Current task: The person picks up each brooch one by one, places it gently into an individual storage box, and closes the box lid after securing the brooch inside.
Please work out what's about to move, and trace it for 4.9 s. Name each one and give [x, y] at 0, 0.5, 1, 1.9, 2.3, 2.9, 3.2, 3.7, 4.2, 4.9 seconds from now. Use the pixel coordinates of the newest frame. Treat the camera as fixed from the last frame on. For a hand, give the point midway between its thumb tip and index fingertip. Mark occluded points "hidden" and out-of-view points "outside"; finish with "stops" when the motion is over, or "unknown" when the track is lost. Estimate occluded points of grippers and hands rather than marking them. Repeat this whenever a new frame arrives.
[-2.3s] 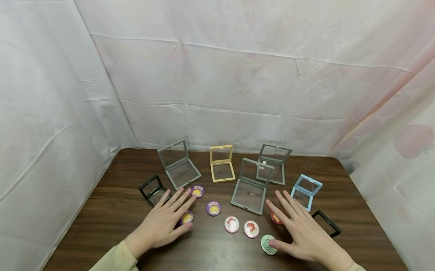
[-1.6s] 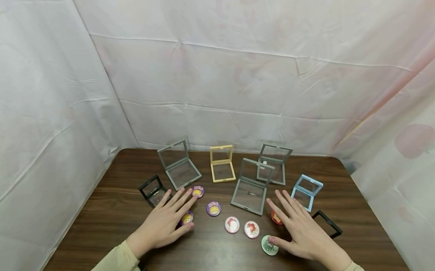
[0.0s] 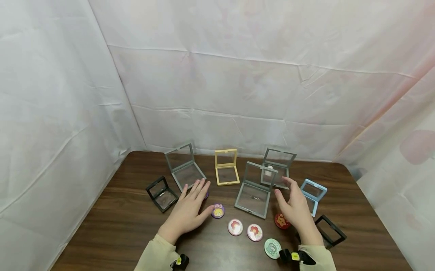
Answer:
left hand: [210, 196] [216, 200] [217, 205] [218, 214] [218, 214] [218, 214] [217, 213] [219, 212] [219, 214] [216, 210]
right hand: [279, 185] [275, 181] [273, 181] [272, 181] [271, 182] [271, 182] [271, 183] [270, 182] [269, 182] [264, 184]

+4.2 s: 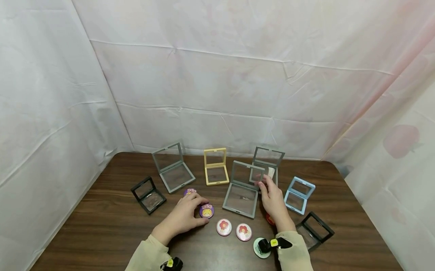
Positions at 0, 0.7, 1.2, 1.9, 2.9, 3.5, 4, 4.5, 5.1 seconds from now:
purple and yellow round brooch: [207, 211] [204, 208] [218, 201] [228, 201] stops
large grey clear-window storage box: [243, 190] [239, 192] [237, 193] [234, 194] [234, 193] [234, 193] [234, 194] stops
left hand: [207, 214] [204, 210] [218, 203] [228, 203] [230, 203] [231, 202] [230, 203] [229, 202] [213, 186]
right hand: [258, 181] [253, 182] [249, 181] [245, 182] [245, 182] [245, 181] [244, 182] [246, 180] [247, 184]

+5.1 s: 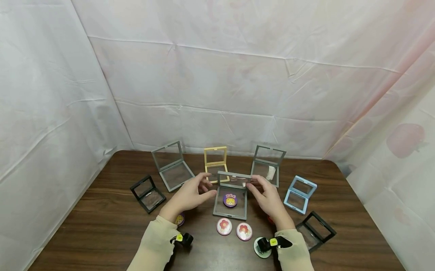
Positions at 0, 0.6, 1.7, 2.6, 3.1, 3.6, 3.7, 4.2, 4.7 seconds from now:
left hand: [213, 185] [217, 188] [218, 199] [218, 192] stops
right hand: [247, 183] [244, 193] [242, 197] stops

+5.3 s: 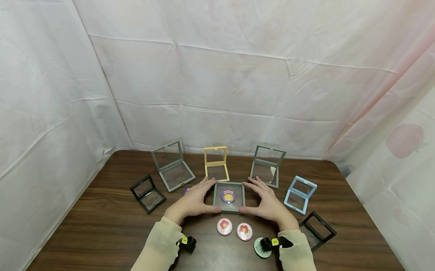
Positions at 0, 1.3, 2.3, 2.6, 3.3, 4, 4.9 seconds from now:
purple and yellow round brooch: [228, 196] hidden [228, 196] [230, 197] [233, 199] [236, 201] [235, 202]
large grey clear-window storage box: [229, 197] hidden [229, 198] [230, 198] [234, 200] [238, 202] [237, 203]
small yellow clear-window storage box: [216, 164] [216, 164] [216, 164] [216, 164] [213, 167] [208, 171] [206, 173]

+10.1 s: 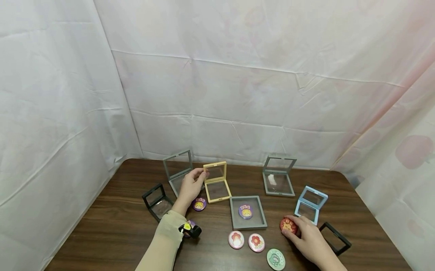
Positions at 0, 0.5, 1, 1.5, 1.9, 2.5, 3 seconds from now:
red and gold round brooch: [288, 226] [289, 225] [288, 223] [289, 222] [286, 220] [277, 212] [259, 195]
right hand: [284, 226] [286, 224] [284, 222] [285, 219] [285, 219] [275, 210] [256, 193]

